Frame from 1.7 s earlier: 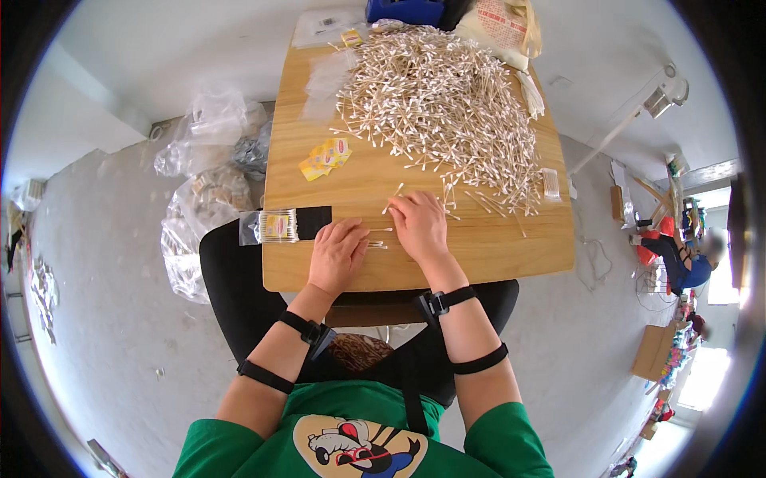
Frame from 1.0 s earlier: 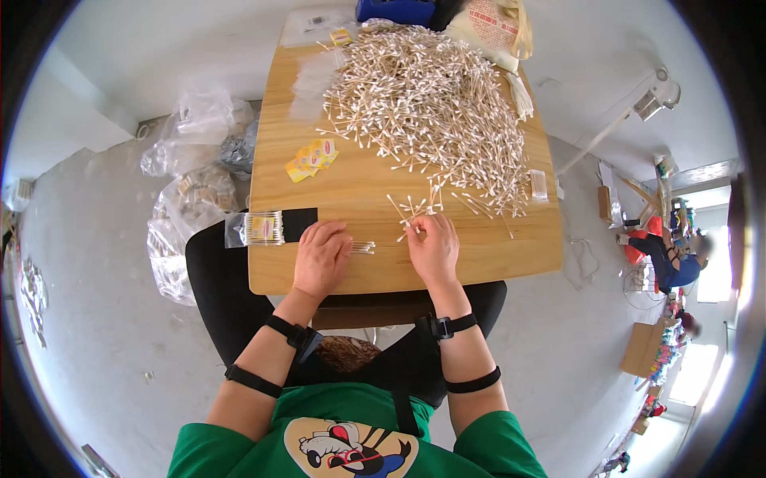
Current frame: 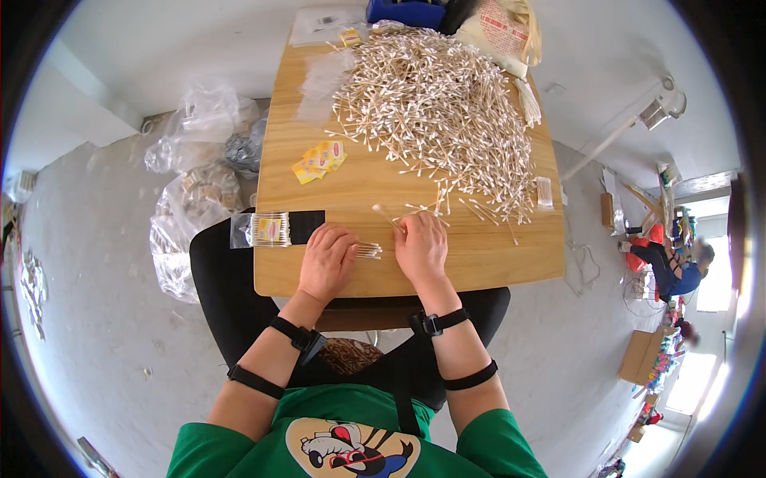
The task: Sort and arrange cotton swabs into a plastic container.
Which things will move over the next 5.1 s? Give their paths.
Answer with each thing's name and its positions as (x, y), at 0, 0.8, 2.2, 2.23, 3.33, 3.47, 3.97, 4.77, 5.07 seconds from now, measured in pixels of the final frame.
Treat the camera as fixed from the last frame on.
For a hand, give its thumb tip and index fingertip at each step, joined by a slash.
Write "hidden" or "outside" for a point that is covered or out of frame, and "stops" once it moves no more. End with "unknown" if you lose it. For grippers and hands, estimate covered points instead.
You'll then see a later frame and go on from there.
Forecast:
left hand: (355, 247)/(354, 237) (352, 246)/(350, 226) (351, 243)/(348, 222) (351, 243)/(348, 221) (354, 244)/(353, 222) (352, 244)/(350, 224) (354, 243)/(351, 220) (355, 244)/(354, 227) (343, 237)/(343, 216)
right hand: (397, 227)/(404, 228) (411, 214)/(412, 214) (398, 220)/(400, 217) (393, 221)/(394, 218) (399, 218)/(396, 210) (418, 197)/(415, 186) (377, 224)/(375, 222) (410, 217)/(411, 218) (378, 223)/(379, 225)

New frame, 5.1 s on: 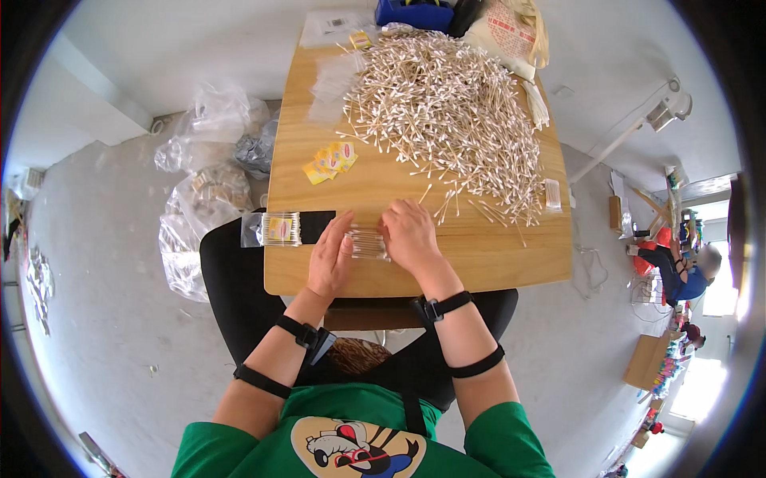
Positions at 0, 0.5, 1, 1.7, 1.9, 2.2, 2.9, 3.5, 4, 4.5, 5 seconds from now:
left hand: (351, 238)/(352, 217) (331, 223)/(342, 202) (365, 267)/(359, 218) (336, 224)/(336, 200) (338, 236)/(331, 206) (359, 252)/(354, 217) (365, 250)/(360, 220) unknown
right hand: (386, 224)/(387, 227) (391, 233)/(387, 216) (427, 231)/(413, 213) (394, 222)/(381, 208) (433, 224)/(418, 210) (395, 246)/(402, 222) (393, 258)/(388, 256) (393, 255)/(387, 252) (395, 253)/(387, 245) (394, 252)/(386, 243) (392, 250)/(386, 237)

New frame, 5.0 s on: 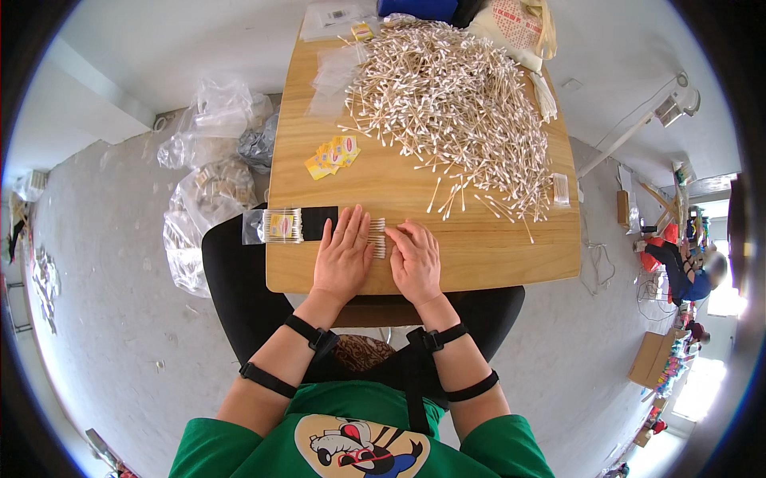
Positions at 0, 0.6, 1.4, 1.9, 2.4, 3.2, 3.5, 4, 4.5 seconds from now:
row of wooden cotton swabs: (376, 235) (374, 232) hidden hidden (351, 230) (321, 227) stops
right hand: (398, 245)/(391, 232) (381, 253)/(385, 218) (377, 247)/(380, 215) (370, 244)/(374, 212) (360, 245)/(371, 212) (335, 244)/(340, 207) stops

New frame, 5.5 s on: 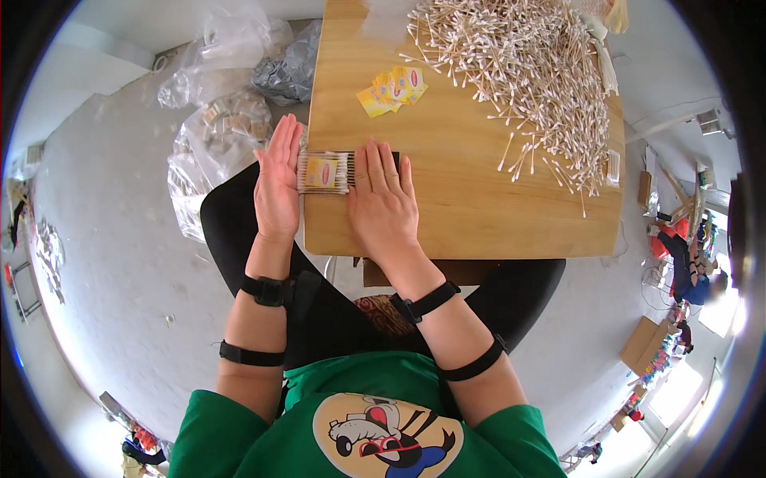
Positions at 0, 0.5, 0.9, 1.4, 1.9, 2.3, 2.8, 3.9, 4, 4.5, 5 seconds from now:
clear plastic swab packet with yellow label: (321, 172) (320, 173) (317, 170) (317, 168) (327, 167) (337, 172) (288, 176) (314, 171) stops
small bunch of wooden cotton swabs: hidden hidden hidden hidden hidden hidden (514, 150) (455, 186) (454, 186) (449, 187) (444, 186)
left hand: (255, 148)/(286, 117) (240, 154)/(277, 122) (241, 158)/(283, 125) (246, 162)/(290, 130) (246, 158)/(284, 127) (326, 158)/(313, 120) (349, 165)/(335, 125) (436, 187)/(444, 169) (435, 185)/(443, 169) (429, 181)/(436, 169) (425, 177)/(428, 167)
right hand: (354, 189)/(363, 149) (381, 166)/(386, 132) (376, 162)/(377, 128) (361, 167)/(360, 131) (379, 149)/(368, 127) (383, 164)/(388, 133) (490, 150)/(511, 151) (474, 184)/(478, 178) (473, 189)/(477, 182) (474, 182)/(476, 179) (467, 189)/(471, 188)

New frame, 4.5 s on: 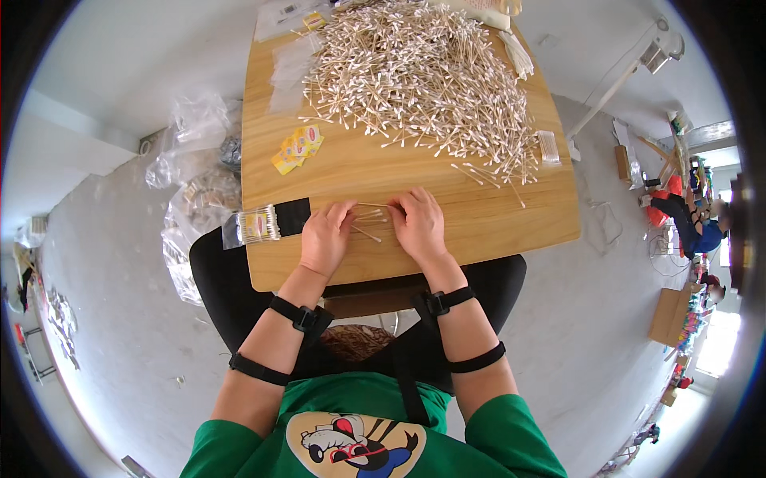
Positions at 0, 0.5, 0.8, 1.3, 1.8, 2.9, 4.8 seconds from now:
single cotton swab: hidden hidden hidden (377, 217) (384, 288) hidden hidden
left hand: (351, 216)/(353, 204) (347, 214)/(346, 204) (347, 203)/(348, 194) (361, 199)/(365, 189) (369, 232)/(371, 206) (371, 237)/(371, 203) (366, 232)/(366, 219)
right hand: (393, 207)/(394, 204) (386, 215)/(388, 213) (380, 221)/(381, 218) (399, 219)/(400, 217) (407, 277)/(408, 273) (437, 236)/(440, 234) (478, 193)/(488, 180)

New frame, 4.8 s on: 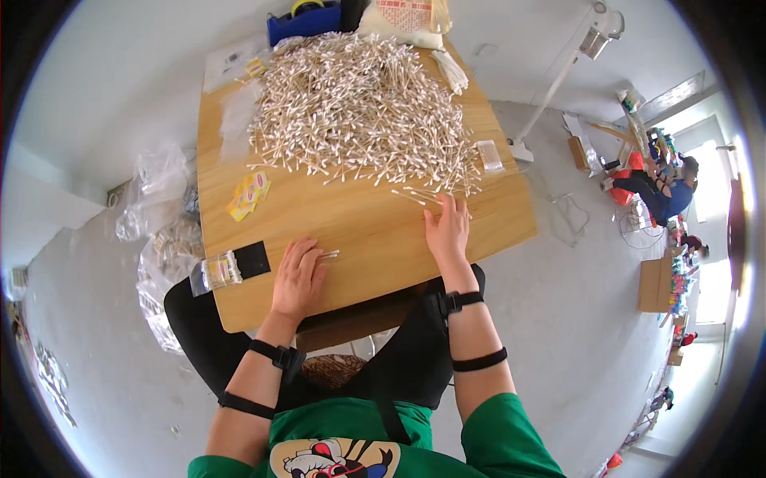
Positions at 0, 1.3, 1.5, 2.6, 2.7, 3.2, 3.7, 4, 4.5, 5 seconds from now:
small bunch of wooden cotton swabs: (328, 255) (326, 250) (325, 249) (304, 254) (306, 254) (313, 254) (307, 251) stops
single cotton swab: hidden hidden hidden hidden hidden (323, 241) (351, 310) hidden hidden hidden
few loose cotton swabs: hidden hidden hidden hidden hidden hidden hidden (355, 174) (317, 213) (325, 220)
left hand: (321, 266)/(319, 254) (321, 261)/(315, 243) (320, 261)/(316, 244) (308, 270)/(294, 236) (309, 268)/(294, 236) (314, 260)/(304, 232) (311, 265)/(306, 240) (316, 268)/(305, 235) (305, 265)/(295, 234) (301, 223)/(307, 210)
right hand: (426, 213)/(434, 199) (333, 231)/(332, 232) (335, 232)/(334, 231) (332, 238)/(332, 236) (331, 244)/(330, 242) (339, 238)/(339, 238) (366, 289)/(369, 286) (353, 190)/(352, 176) (320, 225)/(320, 217) (346, 220)/(340, 211)

